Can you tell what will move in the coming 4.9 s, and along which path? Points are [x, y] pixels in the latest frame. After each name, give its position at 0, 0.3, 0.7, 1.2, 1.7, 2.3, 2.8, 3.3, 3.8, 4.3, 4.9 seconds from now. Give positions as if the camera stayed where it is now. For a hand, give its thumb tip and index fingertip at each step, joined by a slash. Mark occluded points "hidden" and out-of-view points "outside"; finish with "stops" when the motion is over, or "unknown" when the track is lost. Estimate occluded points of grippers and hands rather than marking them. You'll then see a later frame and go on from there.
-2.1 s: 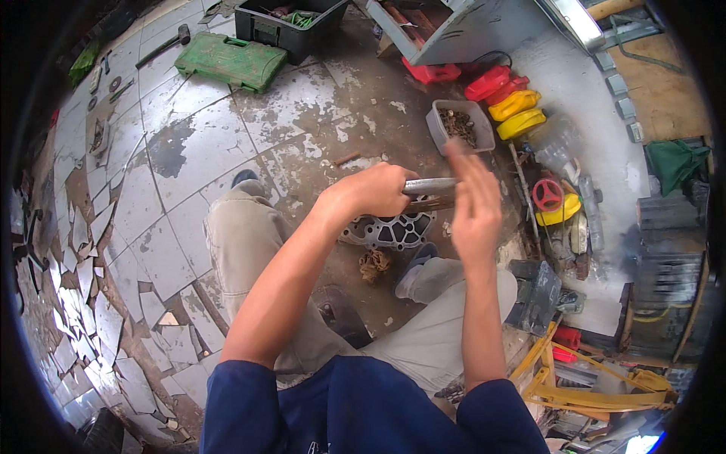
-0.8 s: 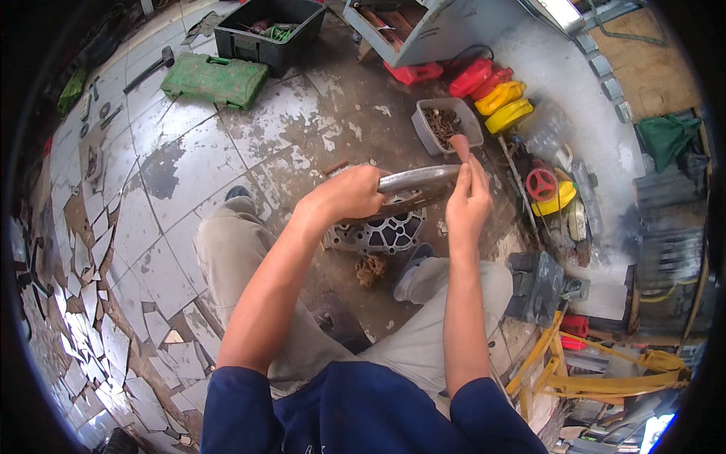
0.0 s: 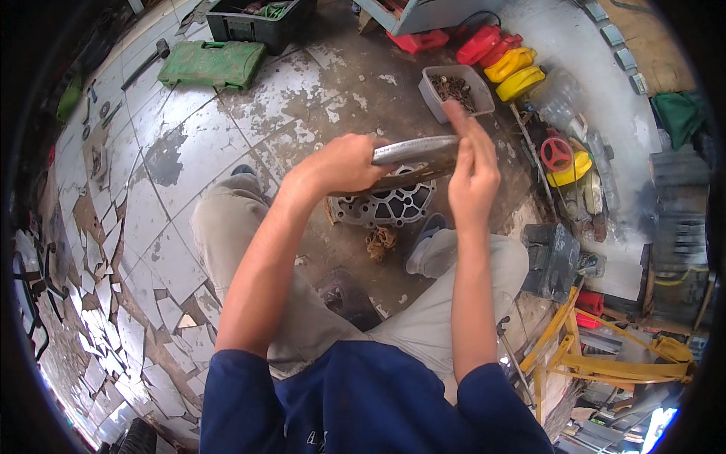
round metal flywheel disc: [399, 162] [406, 170] [414, 157] [403, 169] [400, 167] [405, 163] [394, 156] [373, 159] [406, 156] [400, 161] [401, 165]
reddish-brown sandpaper piece: [455, 115] [477, 127] [473, 117] [444, 118] [463, 117] [473, 120] [443, 105] [377, 107] [454, 97] [422, 105] [437, 112]
left hand: [391, 169]/[392, 153] [393, 176]/[394, 153] [396, 160]/[396, 144] [388, 171]/[404, 142] [358, 186]/[340, 175] [365, 172]/[361, 150] [379, 171]/[370, 153] [367, 168]/[361, 152] [379, 172]/[382, 154] [370, 180]/[368, 155] [377, 188]/[377, 163]
right hand: [467, 140]/[464, 123] [485, 149]/[483, 133] [482, 138]/[479, 120] [451, 145]/[452, 127] [471, 140]/[471, 125] [483, 140]/[480, 131] [453, 134]/[448, 113] [402, 141]/[397, 118] [447, 125]/[444, 101] [422, 143]/[420, 120] [449, 137]/[447, 119]

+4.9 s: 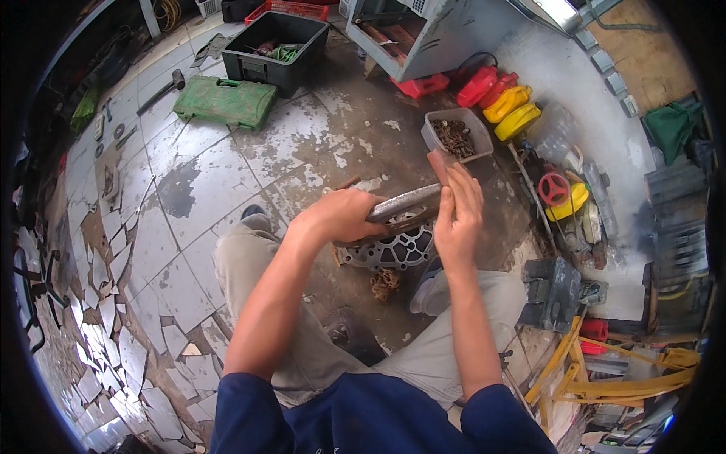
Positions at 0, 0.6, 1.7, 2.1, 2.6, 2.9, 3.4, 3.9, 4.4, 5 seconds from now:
round metal flywheel disc: [406, 212] [407, 214] [439, 211] [411, 215] [406, 209] [422, 216] [448, 209] [451, 212] [441, 211] [438, 210]
reddish-brown sandpaper piece: [438, 163] [448, 164] [392, 179] [464, 174] [464, 176] [472, 170] [498, 167] stops
left hand: [384, 233]/[384, 210] [363, 243]/[362, 223] [360, 240]/[350, 227] [362, 233]/[359, 219] [351, 222]/[343, 208] [389, 218]/[366, 196] [457, 193]/[448, 165] [425, 209]/[427, 176] [407, 216]/[397, 204] [392, 225]/[380, 201]
right hand: [449, 186]/[447, 169] [450, 187]/[451, 172] [377, 217]/[380, 195] [478, 188]/[471, 176] [478, 191]/[471, 183] [478, 181]/[470, 171] [502, 177]/[495, 168] stops

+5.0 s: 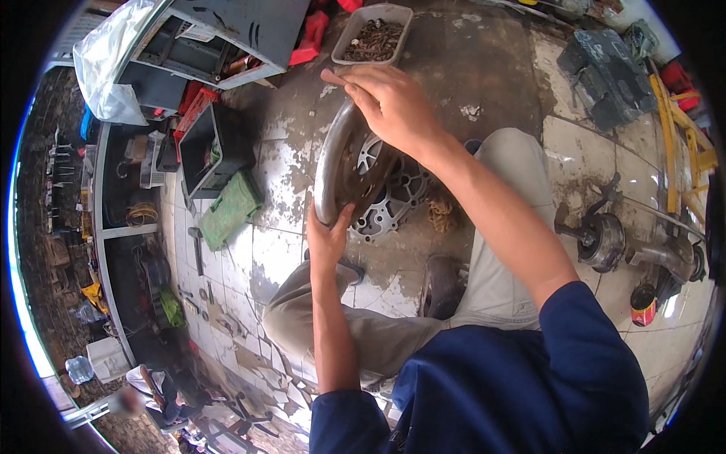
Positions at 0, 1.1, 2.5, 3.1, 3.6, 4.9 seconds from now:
reddish-brown sandpaper piece: [331, 76] [331, 76] [338, 76] [344, 76] [343, 77] [361, 68]
left hand: [351, 205]/[330, 194] [336, 198]/[309, 177] [330, 201]/[330, 200] [333, 198]/[338, 202] [344, 198]/[335, 174] [370, 195]/[353, 174]
right hand: [348, 88]/[347, 80] [345, 88]/[342, 80] [359, 88]/[352, 78] [366, 86]/[358, 74] [366, 86]/[358, 76] [383, 72]/[378, 62]

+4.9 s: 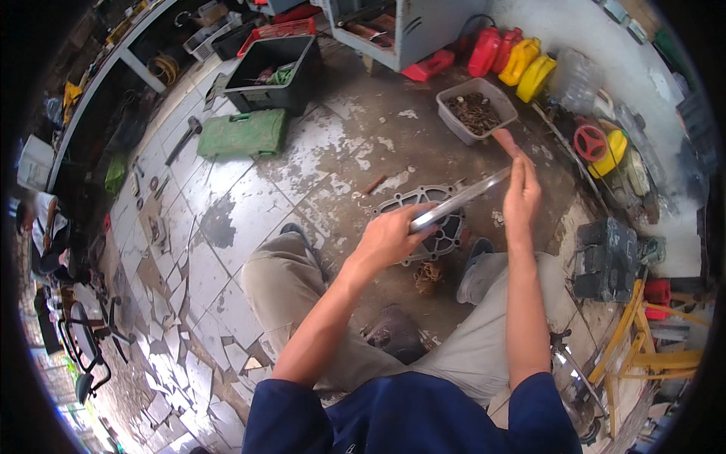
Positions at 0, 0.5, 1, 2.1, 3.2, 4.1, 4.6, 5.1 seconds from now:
round metal flywheel disc: [456, 202] [454, 202] [429, 215] [426, 208] [455, 197] [421, 202] [417, 205] [425, 208]
reddish-brown sandpaper piece: [505, 141] [510, 142] [447, 146] [457, 143] [494, 132] [461, 144] [447, 144] [460, 147]
left hand: [435, 229]/[430, 203] [423, 235]/[420, 208] [413, 238]/[422, 192] [402, 213]/[399, 189] [472, 173]/[460, 150] [379, 205]/[375, 198] [396, 210]/[389, 201] [403, 221]/[395, 200]
right hand: [520, 159]/[515, 147] [526, 152]/[518, 147] [461, 170]/[456, 150] [465, 170]/[466, 152] [498, 152]/[497, 138] [472, 163]/[468, 154] [454, 172]/[449, 152] [461, 180]/[465, 153]

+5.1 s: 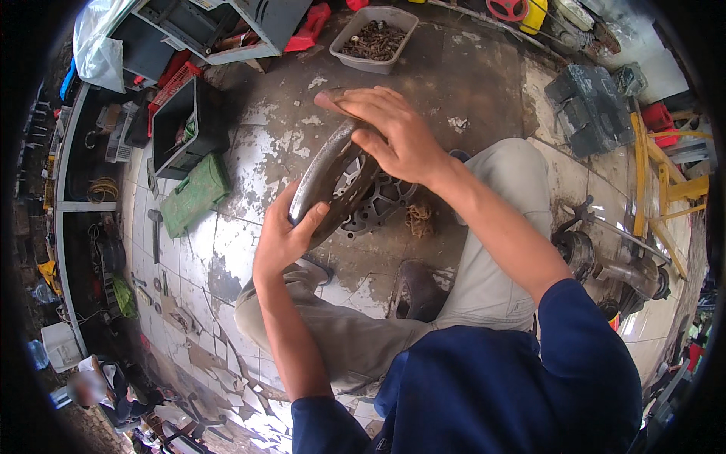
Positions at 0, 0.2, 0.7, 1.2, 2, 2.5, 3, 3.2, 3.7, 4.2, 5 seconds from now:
reddish-brown sandpaper piece: [328, 100] [331, 96] [329, 93] [328, 93] [331, 94] [329, 96] [334, 97] [338, 95] [333, 98] [335, 99] [345, 91]
left hand: [327, 202]/[314, 185] [323, 199]/[312, 179] [305, 193]/[306, 175] [282, 190]/[299, 164] [280, 193]/[296, 169] [289, 193]/[297, 186] [303, 190]/[308, 184] [315, 182]/[320, 186] [314, 176]/[319, 182] [297, 170]/[317, 171] [315, 185]/[323, 170]
right hand: [348, 131]/[340, 100] [348, 130]/[345, 102] [340, 132]/[339, 97] [338, 138]/[334, 99] [341, 128]/[339, 96] [348, 125]/[344, 94] [355, 117]/[348, 94] [358, 109]/[352, 87] [361, 112]/[349, 91] [363, 115]/[351, 91] [371, 103]/[360, 84]

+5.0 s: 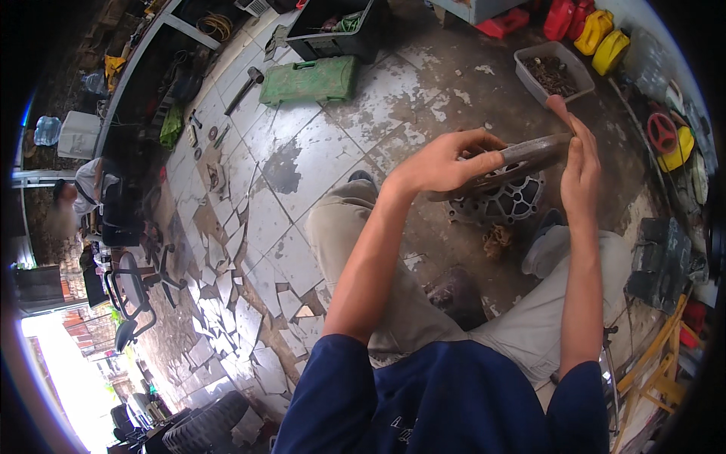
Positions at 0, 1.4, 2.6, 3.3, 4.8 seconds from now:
left hand: [501, 157]/[498, 148] [477, 181]/[478, 146] [473, 183]/[474, 157] [479, 185]/[483, 132] [486, 163]/[491, 139]
right hand: [574, 135]/[569, 112] [571, 135]/[569, 113] [567, 135]/[564, 115] [559, 130]/[563, 110] [556, 136]/[563, 114]

